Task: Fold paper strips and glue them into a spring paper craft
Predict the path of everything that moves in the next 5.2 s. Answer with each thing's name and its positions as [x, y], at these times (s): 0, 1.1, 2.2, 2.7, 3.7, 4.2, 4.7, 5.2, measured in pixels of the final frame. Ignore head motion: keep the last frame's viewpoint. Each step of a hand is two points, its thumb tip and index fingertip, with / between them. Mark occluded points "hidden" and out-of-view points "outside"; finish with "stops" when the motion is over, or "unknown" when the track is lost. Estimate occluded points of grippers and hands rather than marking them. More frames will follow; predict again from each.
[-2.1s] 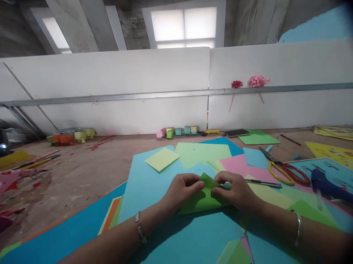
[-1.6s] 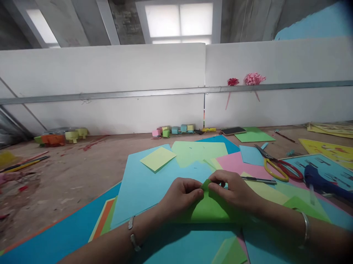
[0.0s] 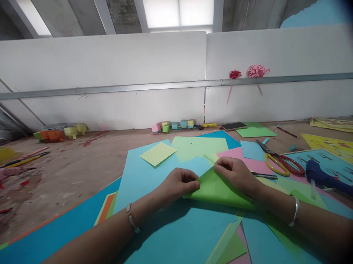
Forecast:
green square paper: [216, 190] [214, 172] [219, 205] [220, 209] [211, 205] [210, 206] [216, 205] [213, 203]
left hand: [203, 186]/[200, 186] [194, 174]/[194, 172] [202, 190]/[210, 186] [205, 204]/[206, 197] [176, 233]/[184, 231] [168, 239]/[178, 236] [199, 189]/[196, 185] [201, 191]/[199, 198]
right hand: [214, 165]/[216, 171] [224, 155]/[222, 159] [210, 177]/[212, 183] [212, 183]/[214, 187] [211, 183]/[213, 187] [211, 183]/[213, 188] [209, 178]/[212, 183] [211, 176]/[212, 182]

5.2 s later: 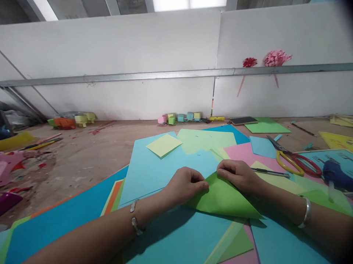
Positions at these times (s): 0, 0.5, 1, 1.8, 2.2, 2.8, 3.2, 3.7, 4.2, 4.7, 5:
green square paper: [220, 198] [220, 199] [219, 192] [219, 194] [220, 195] [223, 195] [223, 195] [225, 193] [231, 194] [224, 185] [219, 182]
left hand: [208, 185]/[205, 192] [203, 191]/[201, 190] [190, 192]/[191, 185] [188, 193]/[187, 194] [186, 197]/[202, 202] [201, 203]/[207, 210] [207, 209]/[220, 209] [221, 212]/[232, 215] [232, 211]/[243, 221] [259, 231]/[261, 223] [265, 236]/[267, 227]

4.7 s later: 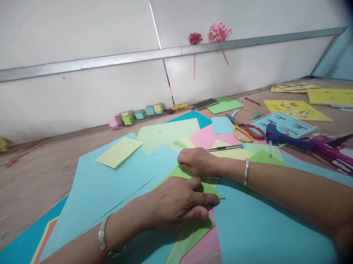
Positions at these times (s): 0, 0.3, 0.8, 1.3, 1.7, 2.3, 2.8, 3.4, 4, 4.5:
green square paper: [185, 176] [180, 175] [173, 182] [171, 184] [176, 188] [178, 178] [171, 151] [162, 160] [164, 172] [163, 168]
left hand: [212, 213]/[219, 200] [218, 214]/[224, 201] [221, 246]/[219, 195] outside/[198, 207] [166, 257]/[152, 216] [155, 173]/[154, 161] [141, 156]/[141, 163] [121, 154]/[134, 154] [147, 178]/[157, 165] [138, 176]/[141, 176]
right hand: [181, 163]/[184, 168] [181, 164]/[184, 167] [184, 164]/[184, 168] [187, 163]/[183, 169] [186, 162]/[184, 170] [179, 152]/[181, 158] [177, 143]/[180, 147] [172, 170]/[177, 168] [170, 161]/[174, 159] [178, 155]/[174, 147]

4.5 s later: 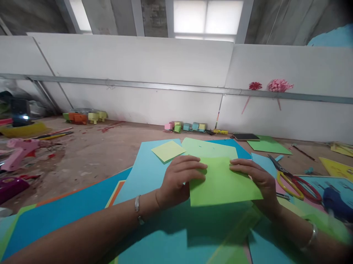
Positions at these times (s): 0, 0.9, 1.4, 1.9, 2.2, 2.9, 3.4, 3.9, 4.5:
green square paper: [221, 182] [211, 156] [209, 176] [208, 180] [209, 178] [208, 167] [208, 169] [215, 173] [216, 182]
left hand: [202, 179]/[206, 181] [186, 152]/[195, 160] [202, 175]/[200, 168] [198, 174]/[200, 171] [197, 180]/[200, 173] [201, 174]/[193, 159] [199, 175]/[194, 160] [203, 175]/[204, 170] [200, 170]/[202, 173]
right hand: [233, 177]/[230, 169] [235, 169]/[232, 166] [229, 167]/[221, 167] [229, 174]/[227, 174] [226, 169]/[224, 164] [233, 169]/[231, 156] [231, 172]/[228, 172] [231, 170]/[229, 171] [233, 168]/[232, 173]

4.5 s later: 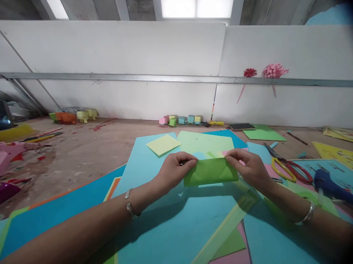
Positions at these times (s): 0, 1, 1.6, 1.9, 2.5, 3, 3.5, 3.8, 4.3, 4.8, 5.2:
green square paper: [211, 172] [208, 186] [210, 188] [210, 189] [213, 187] [213, 188] [213, 187] [212, 188] [210, 189] stops
left hand: [195, 161]/[198, 164] [189, 177]/[196, 176] [192, 179]/[204, 182] [206, 173]/[202, 179] [208, 188]/[201, 181] [217, 204]/[202, 184] [211, 195]/[201, 182] [213, 203]/[200, 183] [199, 205]/[201, 184] [185, 209]/[205, 184] [201, 201]/[213, 184]
right hand: [228, 157]/[228, 162] [221, 171]/[220, 177] [221, 172]/[218, 178] [221, 172]/[219, 179] [221, 172]/[220, 178] [220, 172]/[220, 179] [220, 172]/[220, 178] [220, 172]/[220, 179] [220, 172]/[220, 179] [220, 172]/[220, 179] [223, 170]/[223, 177]

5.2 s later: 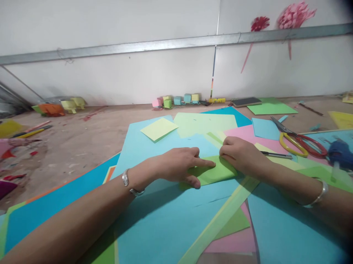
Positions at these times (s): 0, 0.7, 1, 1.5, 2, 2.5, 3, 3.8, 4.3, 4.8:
green square paper: [211, 172] [212, 171] [212, 171] [212, 171] [206, 172] [211, 174] [223, 163] [210, 150] [212, 139] [214, 144]
left hand: [201, 184]/[214, 166] [201, 187]/[214, 162] [201, 187]/[213, 162] [201, 187]/[213, 162] [208, 155]/[205, 151] [207, 139]/[208, 135] [207, 156]/[214, 146] [196, 151]/[202, 139] [194, 131]/[202, 131] [196, 141]/[198, 139]
right hand: [225, 151]/[224, 158] [231, 207]/[221, 190] [235, 197]/[232, 198] [233, 199]/[226, 191] [222, 161]/[216, 155] [239, 137]/[233, 140] [237, 133]/[236, 130] [229, 151]/[224, 150] [226, 139]/[228, 142] [228, 133]/[228, 123]

